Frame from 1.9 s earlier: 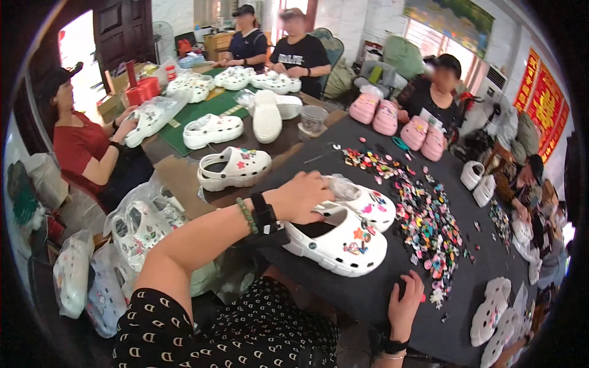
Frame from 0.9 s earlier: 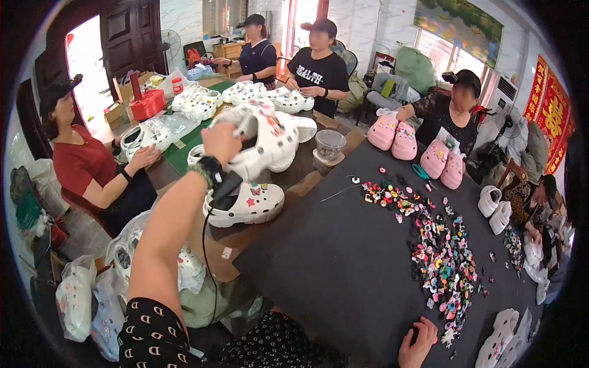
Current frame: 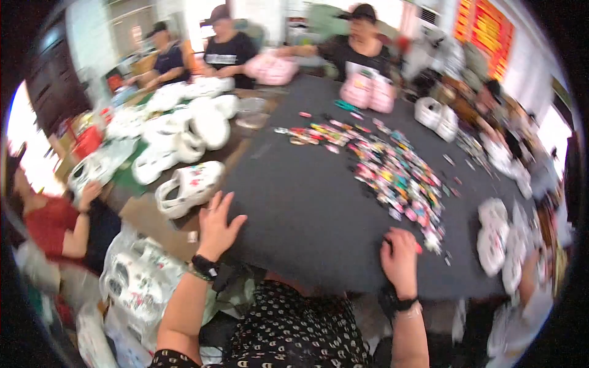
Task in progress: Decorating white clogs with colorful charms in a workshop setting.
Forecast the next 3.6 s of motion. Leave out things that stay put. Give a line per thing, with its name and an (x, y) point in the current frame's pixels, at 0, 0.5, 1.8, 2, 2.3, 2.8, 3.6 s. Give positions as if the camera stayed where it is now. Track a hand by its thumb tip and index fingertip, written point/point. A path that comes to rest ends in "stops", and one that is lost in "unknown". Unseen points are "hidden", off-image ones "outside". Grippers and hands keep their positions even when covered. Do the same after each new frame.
pair of white clogs with pink, purple and blue charms: (501, 241) (501, 241) (500, 241) (501, 237) hidden hidden (334, 214)
left hand: (240, 215)/(229, 195) (229, 210)/(224, 196) (220, 214)/(218, 199) (228, 221)/(222, 204) (242, 214)/(235, 198) (228, 216)/(223, 203) (140, 239)/(128, 235)
right hand: (387, 245)/(390, 237) (380, 243)/(383, 237) (506, 237)/(514, 243) (495, 226)/(501, 231) (454, 196)/(458, 188) unknown

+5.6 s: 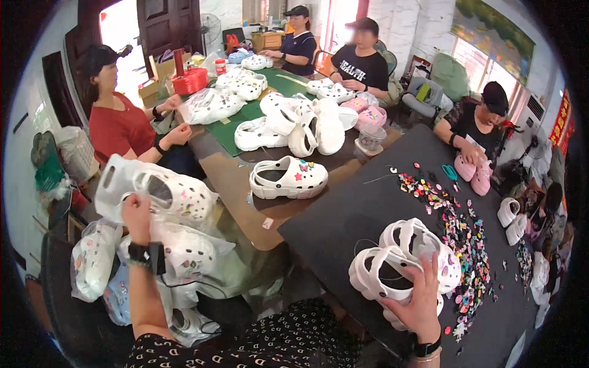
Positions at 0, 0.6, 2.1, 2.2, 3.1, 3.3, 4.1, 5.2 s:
plastic bag of white clogs with green and pink charms: (161, 193) (290, 226) (477, 325) (488, 306) hidden hidden hidden (507, 326)
plastic bag of white clogs with orange and multicolored charms: (94, 260) (94, 260) (94, 260) (94, 260) (94, 260) (94, 260) (109, 234) (183, 223)
left hand: (144, 201)/(140, 206) (200, 191)/(213, 152) (440, 245)/(461, 187) (390, 223)/(414, 176) (226, 216)/(226, 211) (149, 207)/(145, 197) (145, 202)/(148, 188) (214, 223)/(199, 208)
right hand: (386, 302)/(409, 272) (380, 347)/(451, 274) (547, 280)/(548, 273) unknown

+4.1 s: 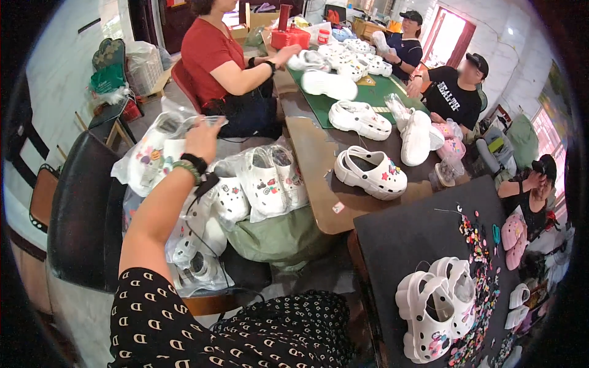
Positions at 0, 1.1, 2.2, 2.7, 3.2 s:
plastic bag of white clogs with orange and multicolored charms: (161, 155) (245, 172) (231, 189) stops
left hand: (212, 136)/(221, 123) (271, 183)/(262, 162) (229, 141)/(221, 144) (281, 173)/(273, 152) (283, 186)/(278, 179)

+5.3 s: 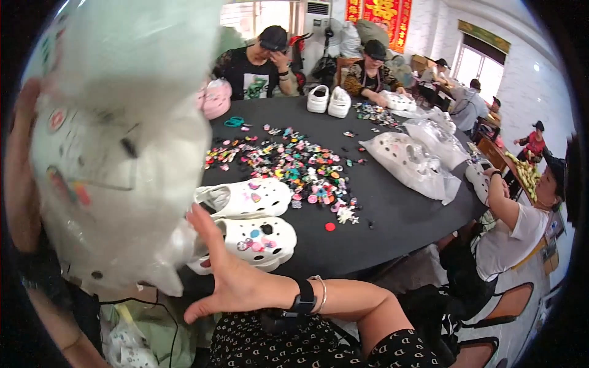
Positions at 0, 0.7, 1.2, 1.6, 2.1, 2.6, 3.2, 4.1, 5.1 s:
pair of white clogs with pink, purple and blue charms: (244, 224) (244, 224) (244, 224) (244, 224) (246, 227) (245, 227) (232, 217) (207, 241) (208, 241)
plastic bag of white clogs with orange and multicolored charms: (124, 156) (438, 115) (383, 159) (380, 162) (373, 151) stops
left hand: (40, 80)/(24, 109) (432, 55)/(426, 54) (356, 141)/(354, 122) (246, 185)/(250, 158) (207, 239)/(204, 222) (242, 234)/(219, 205) (231, 202)/(222, 190) (194, 231)/(188, 223) (197, 232)/(190, 226)
right hand: (191, 318)/(202, 203) (390, 189)/(407, 173) (406, 172)/(422, 177) (408, 174)/(426, 177) (367, 209)/(370, 200) (281, 256)/(292, 225) (246, 262)/(261, 230) (282, 241)/(284, 230) (268, 188)/(270, 183)

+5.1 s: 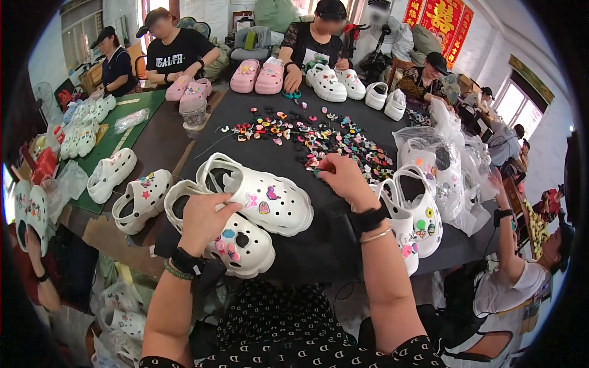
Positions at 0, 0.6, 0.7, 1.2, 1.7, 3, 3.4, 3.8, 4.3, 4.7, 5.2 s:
small teal charm: (318, 172) (292, 193) (291, 194) (286, 206) (282, 203) (283, 203) (281, 205) (281, 198) (286, 198) (282, 205) (282, 203)
right hand: (324, 174)/(327, 169) (297, 195)/(295, 186) (294, 198)/(292, 188) (291, 206)/(287, 199) (287, 206)/(281, 173) (289, 206)/(283, 177) (287, 208)/(273, 169) (285, 200)/(290, 194) (291, 200)/(293, 177) (286, 208)/(289, 167) (284, 205)/(296, 167)

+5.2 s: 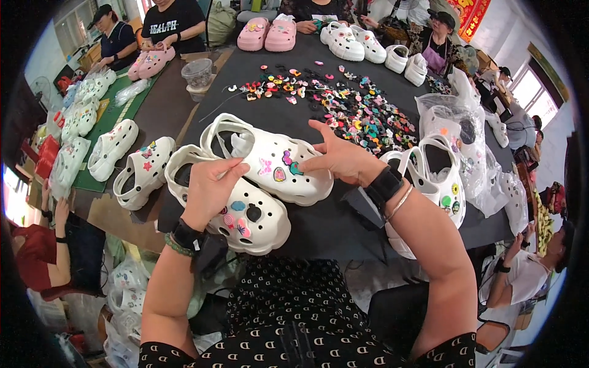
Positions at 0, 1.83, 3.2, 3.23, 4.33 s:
right hand: (299, 171)/(310, 128) (296, 166)/(313, 132) (296, 165)/(304, 154) (295, 165)/(304, 154) (293, 155)/(308, 141)

